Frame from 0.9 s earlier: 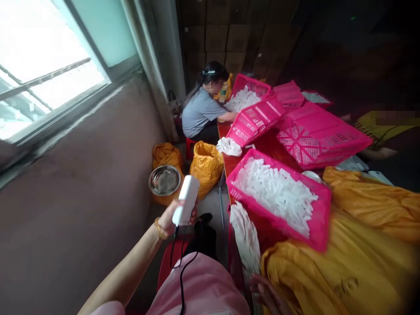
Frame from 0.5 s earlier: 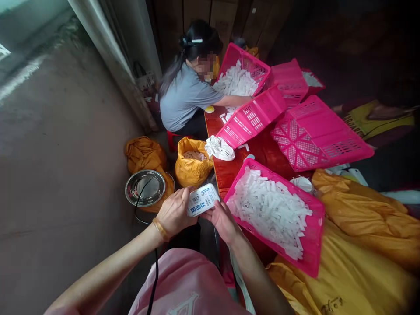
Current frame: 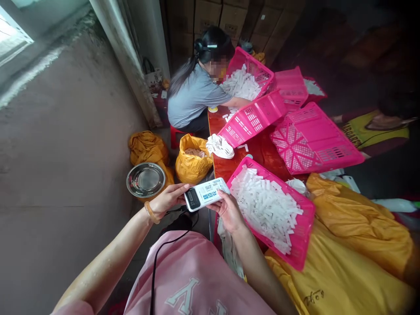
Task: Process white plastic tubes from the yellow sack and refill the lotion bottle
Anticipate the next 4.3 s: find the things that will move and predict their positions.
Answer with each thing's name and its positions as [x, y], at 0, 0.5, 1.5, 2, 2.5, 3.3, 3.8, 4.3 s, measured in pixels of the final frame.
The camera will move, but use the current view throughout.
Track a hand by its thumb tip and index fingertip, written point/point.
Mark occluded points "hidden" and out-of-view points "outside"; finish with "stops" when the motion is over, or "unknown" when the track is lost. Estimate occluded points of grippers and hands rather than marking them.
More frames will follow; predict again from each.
white power bank with black cable: [207, 194] [207, 205] [200, 204] [196, 206] [203, 214] [192, 205] stops
left hand: [193, 187]/[199, 188] [196, 196]/[200, 199] [192, 194]/[201, 194] [194, 194]/[195, 200] [167, 178]/[168, 178] [178, 201]/[185, 198] [181, 199]/[187, 202] [180, 211]/[187, 199]
right hand: [218, 190]/[215, 188] [213, 218]/[209, 190] [190, 218]/[198, 189] [194, 220]/[195, 190] [198, 220]/[195, 217] [198, 213]/[198, 188] [196, 218]/[202, 190] [193, 216]/[200, 186]

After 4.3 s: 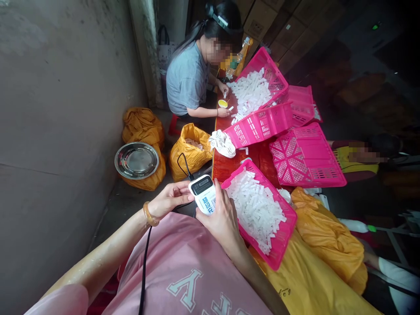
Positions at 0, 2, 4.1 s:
white power bank with black cable: [205, 197] [233, 163] hidden
left hand: [196, 199]/[202, 188] [226, 160]/[223, 157] [187, 279]/[190, 276]

